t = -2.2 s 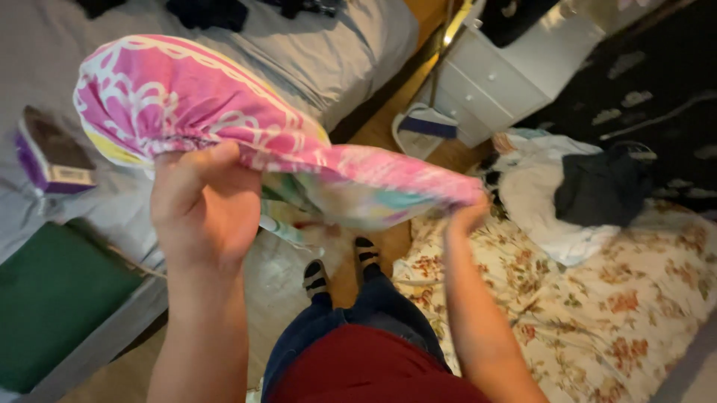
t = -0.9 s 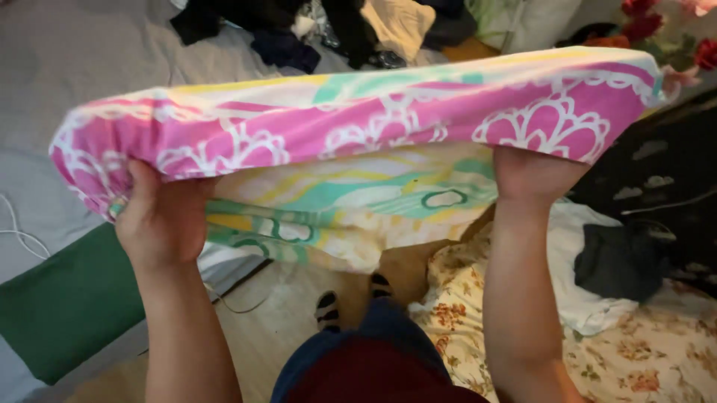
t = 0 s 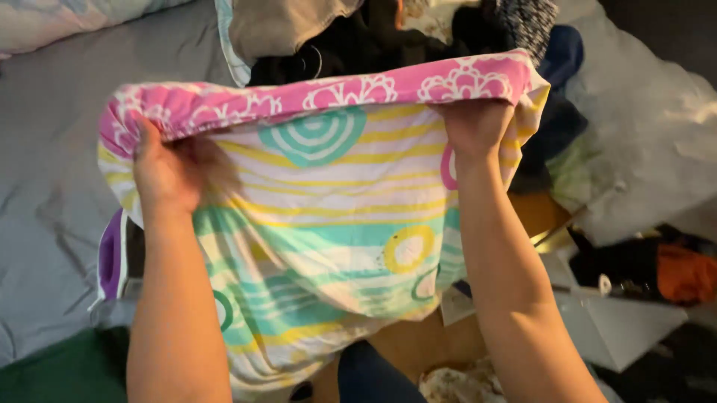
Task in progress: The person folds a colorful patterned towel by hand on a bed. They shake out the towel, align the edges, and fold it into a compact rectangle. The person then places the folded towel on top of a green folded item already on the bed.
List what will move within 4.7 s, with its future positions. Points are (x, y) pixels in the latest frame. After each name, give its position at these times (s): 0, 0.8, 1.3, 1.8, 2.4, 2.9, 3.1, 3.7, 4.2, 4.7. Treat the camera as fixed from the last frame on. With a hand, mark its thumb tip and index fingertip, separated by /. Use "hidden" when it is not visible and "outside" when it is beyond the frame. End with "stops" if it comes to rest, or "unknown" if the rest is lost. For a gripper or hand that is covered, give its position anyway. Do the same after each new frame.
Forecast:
colorful patterned towel: (330, 213) (338, 219) (347, 239) (338, 256) (344, 276) (345, 265) (340, 266) (334, 260) (331, 254) (336, 230)
left hand: (141, 119)/(179, 110) (229, 216)/(235, 210) (205, 234)/(233, 216) (193, 261)/(200, 249) (182, 276)/(153, 264) (220, 234)/(205, 230) (209, 231)/(197, 234) (194, 224)/(185, 229) (186, 227)/(177, 233) (157, 202)/(153, 199)
right hand: (513, 78)/(491, 61) (467, 190)/(466, 183) (487, 197)/(490, 188) (485, 157)/(478, 166) (511, 168)/(509, 185) (502, 183)/(505, 198) (490, 184)/(485, 193) (460, 186)/(457, 196) (456, 173)/(457, 170) (503, 87)/(507, 80)

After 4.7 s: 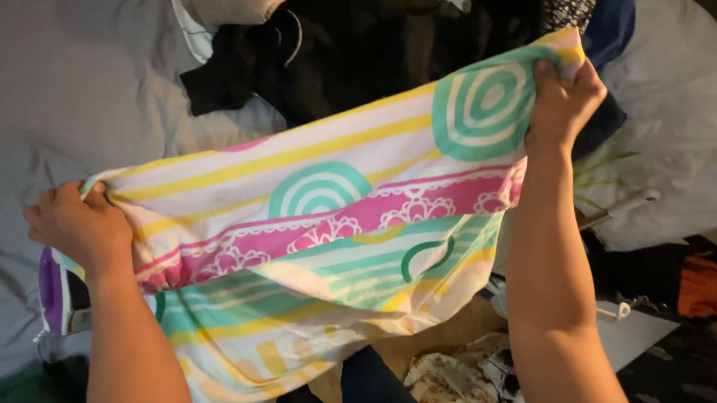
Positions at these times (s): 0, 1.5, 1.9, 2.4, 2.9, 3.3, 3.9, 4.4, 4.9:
colorful patterned towel: (325, 241) (315, 278) (308, 269) (290, 275) (295, 291) (306, 302) (344, 337) (333, 352) (335, 339)
left hand: (98, 204)/(92, 200) outside outside outside outside outside outside outside outside
right hand: (537, 63)/(544, 53) (363, 392)/(367, 371) (398, 363)/(400, 349) (435, 315)/(445, 302) (453, 328)/(453, 326) (499, 387)/(500, 390) outside outside outside

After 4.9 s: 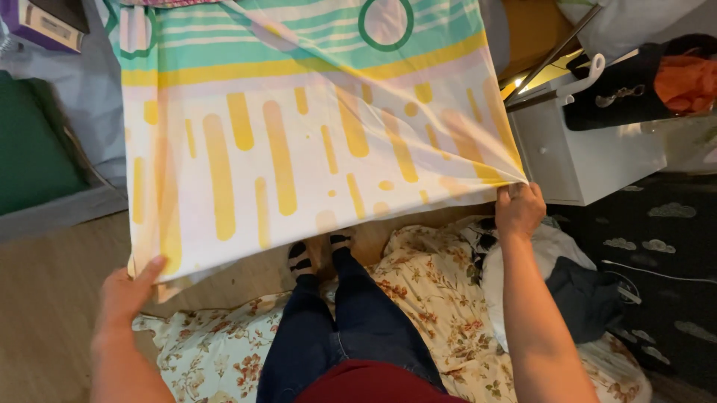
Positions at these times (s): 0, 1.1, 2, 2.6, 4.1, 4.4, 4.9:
colorful patterned towel: (308, 84) (310, 79) (312, 70) (308, 70) outside outside outside
left hand: (161, 263)/(149, 270) (210, 252)/(200, 257) (296, 183)/(312, 166) (224, 215)/(244, 197) (160, 61)/(133, 48) outside outside
right hand: (507, 186)/(512, 185) (534, 165)/(556, 159) (600, 155)/(607, 153) (565, 174)/(562, 160) outside outside outside

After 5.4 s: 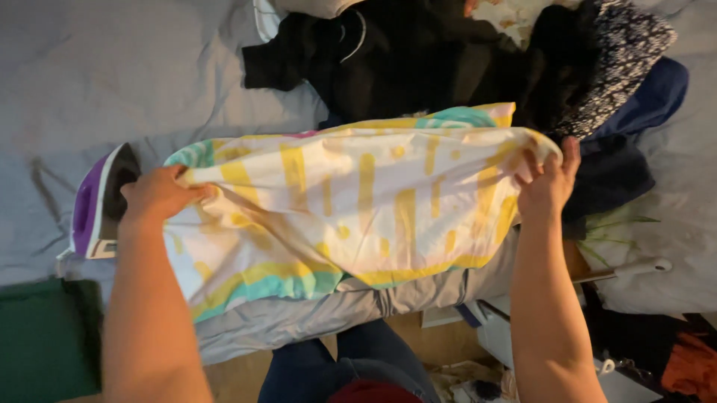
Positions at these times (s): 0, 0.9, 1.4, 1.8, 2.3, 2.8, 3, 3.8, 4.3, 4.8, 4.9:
colorful patterned towel: (347, 207) (333, 227) (329, 245) (326, 244) (324, 241) (335, 231) (337, 237) (292, 126) (288, 172) (286, 185) (284, 191)
left hand: (204, 189)/(178, 168) (155, 305)/(157, 311) (156, 298)/(117, 298) (238, 241)/(231, 194) (183, 249)/(179, 236) (232, 211)/(212, 173) (227, 226)/(218, 200) (90, 84)/(82, 72) (229, 242)/(222, 243) (339, 322)/(335, 322) (346, 323)/(341, 319)
right hand: (551, 154)/(569, 139) (440, 269)/(441, 268) (447, 265)/(459, 281) (390, 202)/(392, 183) (413, 170)/(419, 163) (416, 176)/(415, 134) (434, 189)/(426, 159) (435, 301)/(426, 272) (380, 285)/(384, 268) (436, 233)/(452, 216) (427, 236)/(445, 217)

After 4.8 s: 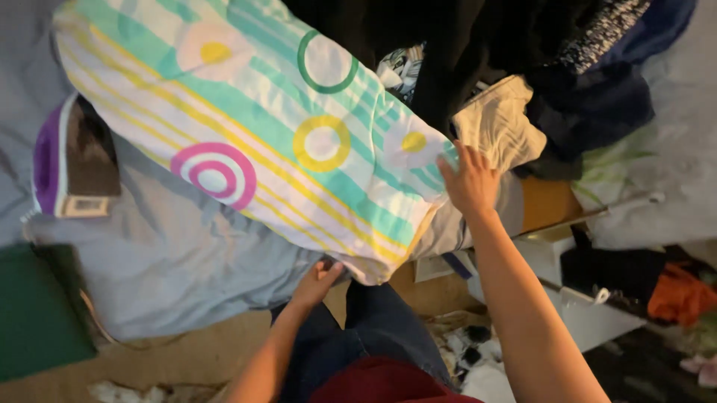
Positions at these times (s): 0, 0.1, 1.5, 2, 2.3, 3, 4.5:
colorful patterned towel: (269, 118) (267, 125) (309, 223) (314, 283) (318, 323) (329, 305) (332, 296)
left hand: (339, 267)/(335, 268) (346, 266)/(341, 265) outside/(297, 401) outside/(284, 376) outside/(240, 389) outside (287, 375)/(298, 355)
right hand: (439, 163)/(457, 143) (429, 167)/(449, 145) (430, 385)/(412, 372) (449, 402)/(436, 365) outside/(430, 402) outside (447, 331)/(435, 325)

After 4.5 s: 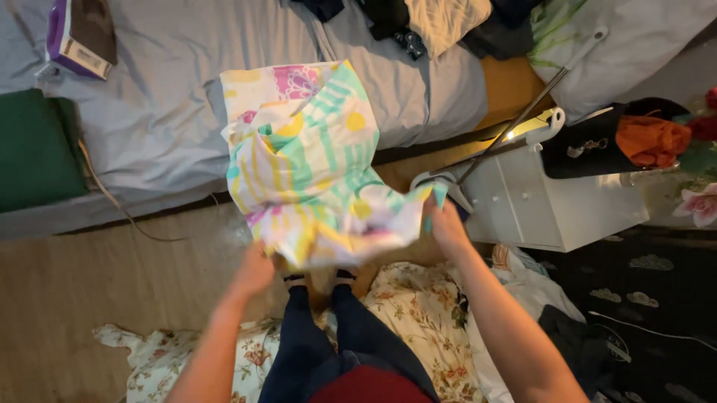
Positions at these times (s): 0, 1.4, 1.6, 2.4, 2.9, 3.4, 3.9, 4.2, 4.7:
colorful patterned towel: (314, 174) (299, 130) (299, 131) outside (266, 40) (280, 62) (284, 72) stops
left hand: (277, 253)/(287, 237) (222, 97)/(215, 105) (245, 114)/(234, 113) outside (219, 137)/(216, 148) (241, 162)/(238, 174) (257, 168)/(252, 177) (258, 175)/(254, 184) (231, 183)/(234, 187)
right hand: (425, 200)/(415, 202) (393, 91)/(375, 98) (364, 124)/(368, 122) outside (383, 81)/(387, 87) (394, 103)/(393, 110) (399, 117)/(393, 119) (393, 115)/(389, 120) (393, 119)/(397, 124)

